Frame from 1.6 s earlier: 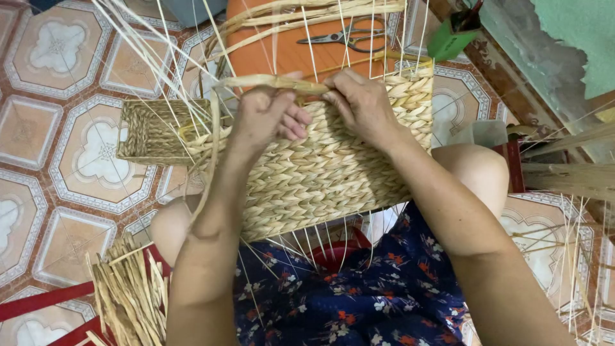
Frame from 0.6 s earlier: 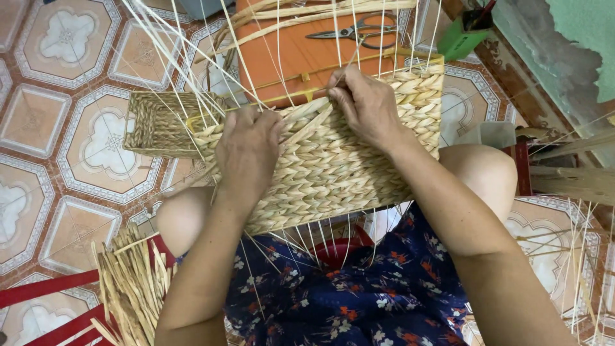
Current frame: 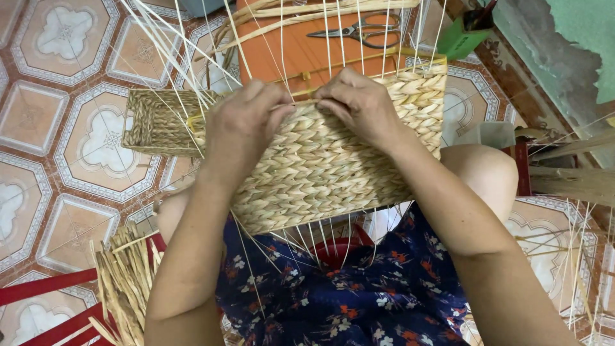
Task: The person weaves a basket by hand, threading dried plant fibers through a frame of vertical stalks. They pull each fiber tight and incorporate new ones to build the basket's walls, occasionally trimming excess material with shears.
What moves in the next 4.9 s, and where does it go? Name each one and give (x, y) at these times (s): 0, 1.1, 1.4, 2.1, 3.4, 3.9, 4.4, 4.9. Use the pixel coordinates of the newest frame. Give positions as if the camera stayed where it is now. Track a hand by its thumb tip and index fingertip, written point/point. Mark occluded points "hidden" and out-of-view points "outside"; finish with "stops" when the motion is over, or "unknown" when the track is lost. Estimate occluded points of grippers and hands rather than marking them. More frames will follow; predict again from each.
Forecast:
large unfinished woven basket: (329, 154) (321, 154) (312, 153) (317, 152) (318, 152) (331, 147) (325, 154) (325, 154)
dried fiber strand: hidden (246, 122) (253, 175) (265, 165) (227, 191) (286, 177) stops
left hand: (293, 112)/(284, 110) (318, 110)/(319, 102) (318, 105)/(316, 95) (311, 113)/(310, 101) (318, 110)/(314, 103) (300, 128)/(295, 110) outside outside/(280, 345)
right hand: (318, 105)/(320, 98) (334, 91)/(330, 93) (323, 76)/(314, 76) (334, 83)/(330, 84) (335, 85)/(327, 84) (343, 63)/(346, 65) (332, 86)/(333, 85) (329, 88)/(324, 88)

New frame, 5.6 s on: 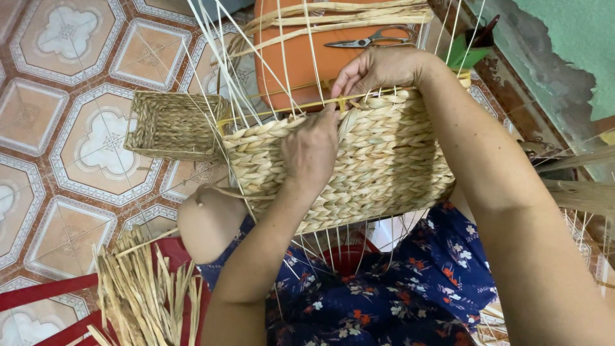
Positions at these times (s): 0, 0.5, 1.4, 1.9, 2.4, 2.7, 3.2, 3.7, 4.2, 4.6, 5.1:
dried fiber strand: hidden hidden (284, 180) (243, 141) (261, 131) (261, 131) (278, 132) (294, 133) (309, 134) (305, 139) (255, 72)
dried fiber strand: (259, 198) (259, 198) (259, 198) (259, 198) (259, 198) (329, 126) (220, 79) (203, 38) (305, 112) (258, 125) (287, 120)
left hand: (336, 112)/(331, 101) (336, 109)/(330, 113) (206, 254)/(217, 261) (137, 169)/(152, 177) (185, 142)/(154, 136) (311, 144)/(320, 117) (315, 140)/(303, 137) (297, 77)/(325, 87) (288, 120)/(284, 111) (301, 153)/(296, 152) (287, 129)/(280, 116)
right hand: (350, 96)/(334, 97) (346, 100)/(329, 99) (347, 79)/(337, 77) (367, 106)/(365, 102) (392, 100)/(380, 94) (379, 104)/(372, 95) (332, 102)/(339, 97) (334, 97)/(337, 95) (334, 104)/(337, 100) (347, 103)/(342, 102) (311, 106)/(315, 105)

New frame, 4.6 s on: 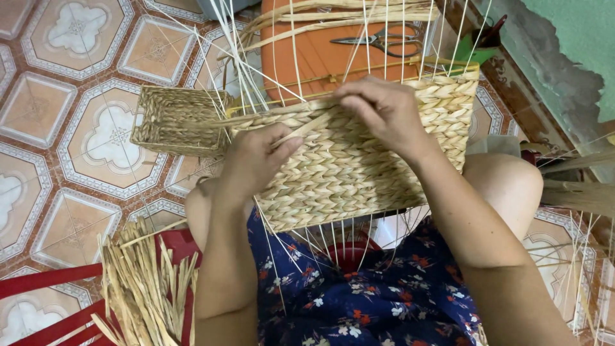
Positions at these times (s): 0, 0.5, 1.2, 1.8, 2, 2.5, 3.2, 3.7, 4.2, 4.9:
dried fiber strand: (306, 129) (257, 61) (263, 42) (277, 73) (281, 84) (292, 109) hidden hidden (277, 126) (273, 109)
dried fiber strand: (259, 115) (288, 111) (171, 102) (300, 119) (300, 119) (299, 118) (233, 127) (279, 121) (272, 109) hidden
left hand: (301, 143)/(296, 143) (287, 118)/(280, 105) (306, 80)/(312, 87) (291, 96)/(291, 85) (304, 105)/(304, 92) (279, 115)/(268, 108) (229, 102)/(247, 121) (303, 93)/(294, 93) (269, 120)/(252, 88) (251, 116)/(258, 120)
right hand: (347, 93)/(342, 92) (312, 97)/(316, 95) (318, 88)/(321, 85) (315, 101)/(311, 92) (311, 98)/(310, 91) (314, 86)/(317, 87) (293, 103)/(293, 100) (303, 91)/(307, 85) (297, 100)/(294, 98) (288, 106)/(282, 96)

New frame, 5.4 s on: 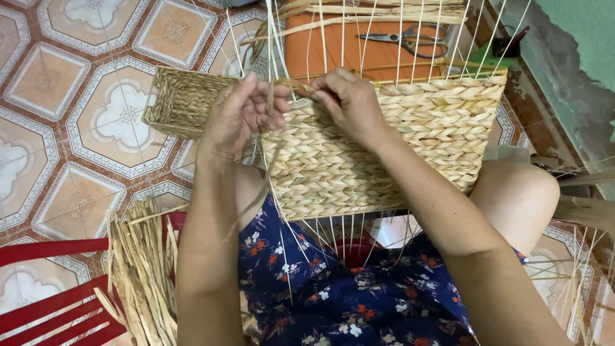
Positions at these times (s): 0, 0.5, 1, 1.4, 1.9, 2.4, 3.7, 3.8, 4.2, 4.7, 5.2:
large unfinished woven basket: (379, 149) (377, 149) (377, 149) (375, 157) (378, 166) (378, 166) (384, 156) (384, 156) (388, 158) (382, 153) (380, 154)
dried fiber strand: (272, 120) (306, 157) (289, 105) (272, 116) (252, 129) (252, 129) (228, 140) (230, 138) (224, 139) (230, 127) (246, 123)
dried fiber strand: hidden hidden (291, 124) (261, 140) (226, 161) (226, 161) (226, 161) (226, 161) (226, 161) (226, 161) (274, 100)
golden dried fiber strip: hidden hidden hidden hidden hidden hidden (312, 108) (319, 106) (320, 120) hidden hidden
left hand: (257, 76)/(281, 91) (310, 100)/(313, 104) (273, 111)/(272, 110) (272, 137)/(279, 113) (145, 201)/(148, 212) (179, 254)/(178, 258) (307, 113)/(305, 111) (310, 111)/(308, 108) (319, 112)/(313, 105) (297, 131)/(304, 104) (274, 107)/(256, 97)
right hand: (313, 96)/(315, 94) (317, 90)/(317, 89) (308, 97)/(312, 94) (325, 85)/(323, 87) (463, 144)/(455, 141) (500, 163)/(491, 160) (327, 103)/(331, 101) (335, 111)/(338, 109) (333, 126)/(338, 124) (314, 88)/(319, 88) (295, 105)/(299, 103)

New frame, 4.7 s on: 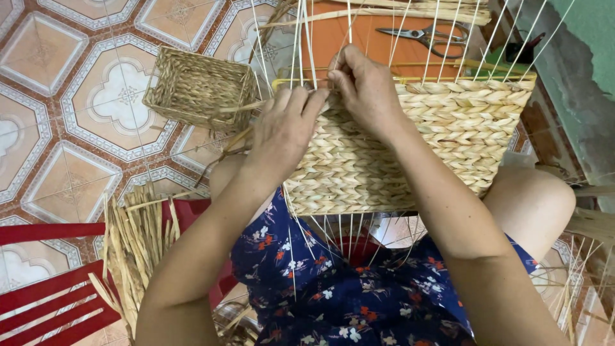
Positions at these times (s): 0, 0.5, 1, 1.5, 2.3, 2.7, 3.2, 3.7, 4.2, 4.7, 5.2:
dried fiber strand: (240, 109) (257, 106) (273, 104) (288, 101) hidden hidden (207, 107) (284, 99) hidden hidden hidden
dried fiber strand: (235, 141) (291, 83) (266, 26) (290, 125) (278, 64) (270, 25) hidden hidden hidden hidden hidden
golden dried fiber strip: hidden hidden hidden (286, 115) (286, 97) (231, 45) (251, 107) (276, 125) (270, 105) (245, 50) (247, 45)
left hand: (312, 117)/(323, 89) (295, 88)/(276, 76) (310, 75)/(318, 77) (270, 105)/(270, 98) (283, 112)/(267, 103) (294, 87)/(300, 65) (263, 85)/(281, 73) (264, 108)/(262, 104) (273, 119)/(273, 106) (282, 86)/(285, 95) (282, 96)/(291, 87)
right hand: (333, 74)/(338, 74) (311, 90)/(316, 88) (329, 75)/(330, 73) (313, 85)/(320, 81) (297, 100)/(300, 96) (306, 85)/(309, 78) (302, 86)/(303, 86) (303, 89)/(307, 85) (302, 90)/(301, 90) (298, 81)/(302, 78) (295, 79)/(296, 74)

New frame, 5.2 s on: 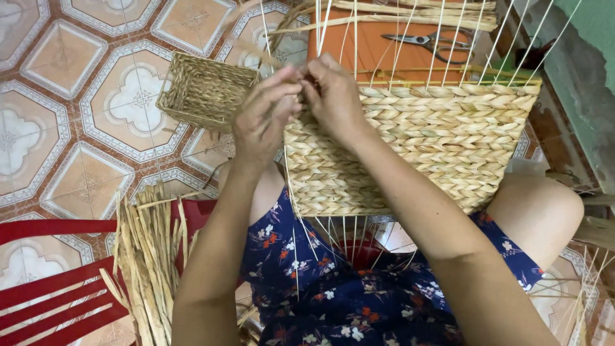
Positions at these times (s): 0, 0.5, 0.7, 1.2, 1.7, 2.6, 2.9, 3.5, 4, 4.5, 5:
dried fiber strand: hidden (276, 121) (269, 116) (247, 100) (227, 36) (240, 58) (227, 27) (322, 131) (322, 131) (322, 131) (311, 111)
golden dried fiber strip: (255, 50) (276, 98) (281, 103) hidden hidden (270, 139) (256, 137) (250, 153) (247, 156) stops
left hand: (288, 99)/(296, 90) (261, 100)/(256, 97) (292, 121)/(268, 103) (177, 102)/(206, 117) (264, 86)/(258, 79) (280, 92)/(285, 92) (279, 91)/(287, 92) (275, 90)/(283, 93) (273, 93)/(277, 104) (269, 97)/(272, 105) (238, 92)/(245, 105)
right hand: (300, 83)/(301, 78) (298, 83)/(301, 83) (296, 84)/(299, 79) (282, 98)/(284, 94) (284, 84)/(290, 77) (304, 103)/(289, 86) (300, 106)/(295, 90) (372, 126)/(360, 115) (435, 141)/(431, 131) stops

